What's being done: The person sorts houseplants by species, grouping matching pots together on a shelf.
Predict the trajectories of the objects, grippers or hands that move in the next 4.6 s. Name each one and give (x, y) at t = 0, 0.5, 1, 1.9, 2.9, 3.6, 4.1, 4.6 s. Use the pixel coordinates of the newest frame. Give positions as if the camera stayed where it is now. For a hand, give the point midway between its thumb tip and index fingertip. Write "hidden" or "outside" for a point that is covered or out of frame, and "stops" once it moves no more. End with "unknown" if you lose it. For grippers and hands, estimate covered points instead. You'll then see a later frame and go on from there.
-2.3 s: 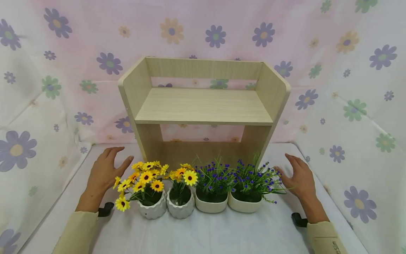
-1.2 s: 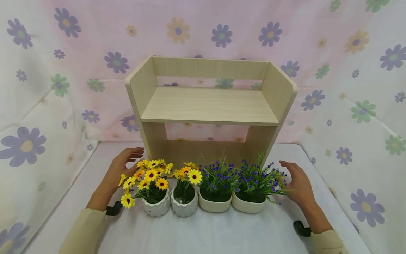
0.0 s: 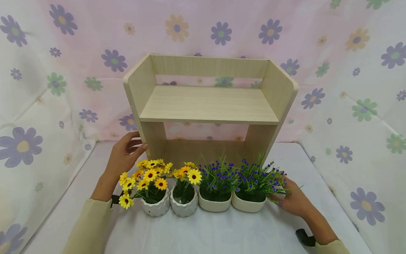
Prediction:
purple flowers in oval cream pot: (251, 193) (251, 193) (251, 193) (255, 189) (264, 167) (261, 133) (256, 105) (253, 93)
right hand: (263, 187) (261, 195) (256, 195) (257, 191) (268, 169) (264, 136) (260, 111) (258, 94)

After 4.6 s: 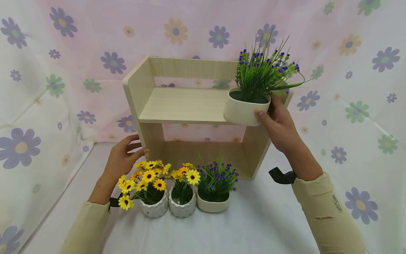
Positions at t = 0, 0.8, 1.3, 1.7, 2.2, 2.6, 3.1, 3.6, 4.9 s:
purple flowers in oval cream pot: (250, 95) (246, 86) stops
right hand: (255, 96) (256, 90) (254, 88) (254, 90) (258, 105) (266, 127) (252, 147) (245, 158) (214, 191)

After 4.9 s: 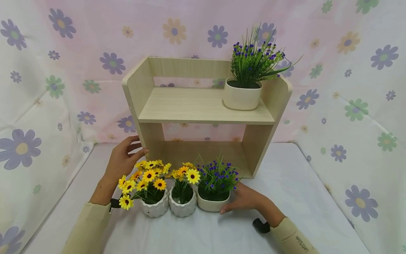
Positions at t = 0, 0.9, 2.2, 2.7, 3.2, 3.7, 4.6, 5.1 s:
purple flowers in oval cream pot: (214, 192) (214, 190) (220, 157) (215, 140) (207, 116) (195, 98) (180, 86) (179, 86)
right hand: (214, 190) (213, 189) (221, 158) (218, 144) (210, 122) (198, 103) (186, 90) (186, 91)

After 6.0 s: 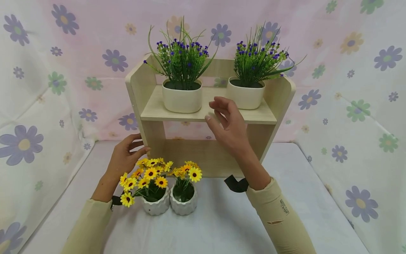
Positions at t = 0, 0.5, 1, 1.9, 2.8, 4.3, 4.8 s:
small yellow daisy plant in white pot: (184, 190) (184, 190) (184, 190) (184, 190) (184, 190) (188, 185) (194, 175)
right hand: (207, 108) (212, 140) (201, 162) (185, 187) (175, 189) (181, 185) (188, 177)

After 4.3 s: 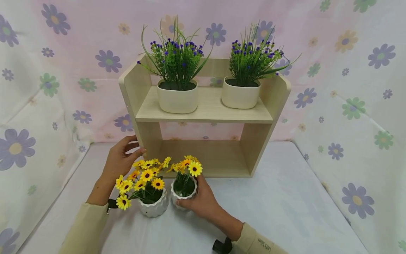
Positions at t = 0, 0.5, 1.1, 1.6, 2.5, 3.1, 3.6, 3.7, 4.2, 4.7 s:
small yellow daisy plant in white pot: (185, 186) (191, 176) (206, 163) (219, 154) (229, 149) stops
right hand: (178, 186) (185, 178) (201, 164) (213, 155) (223, 151) (225, 150) (225, 149) (225, 149) (226, 150) (221, 157)

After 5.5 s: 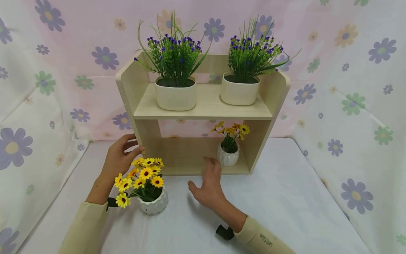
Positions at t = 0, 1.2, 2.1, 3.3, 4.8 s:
bushy yellow daisy plant in white pot: (148, 189) (148, 189) (149, 188) (171, 162) (185, 148)
right hand: (192, 169) (152, 194) (146, 191) (168, 164) (184, 150)

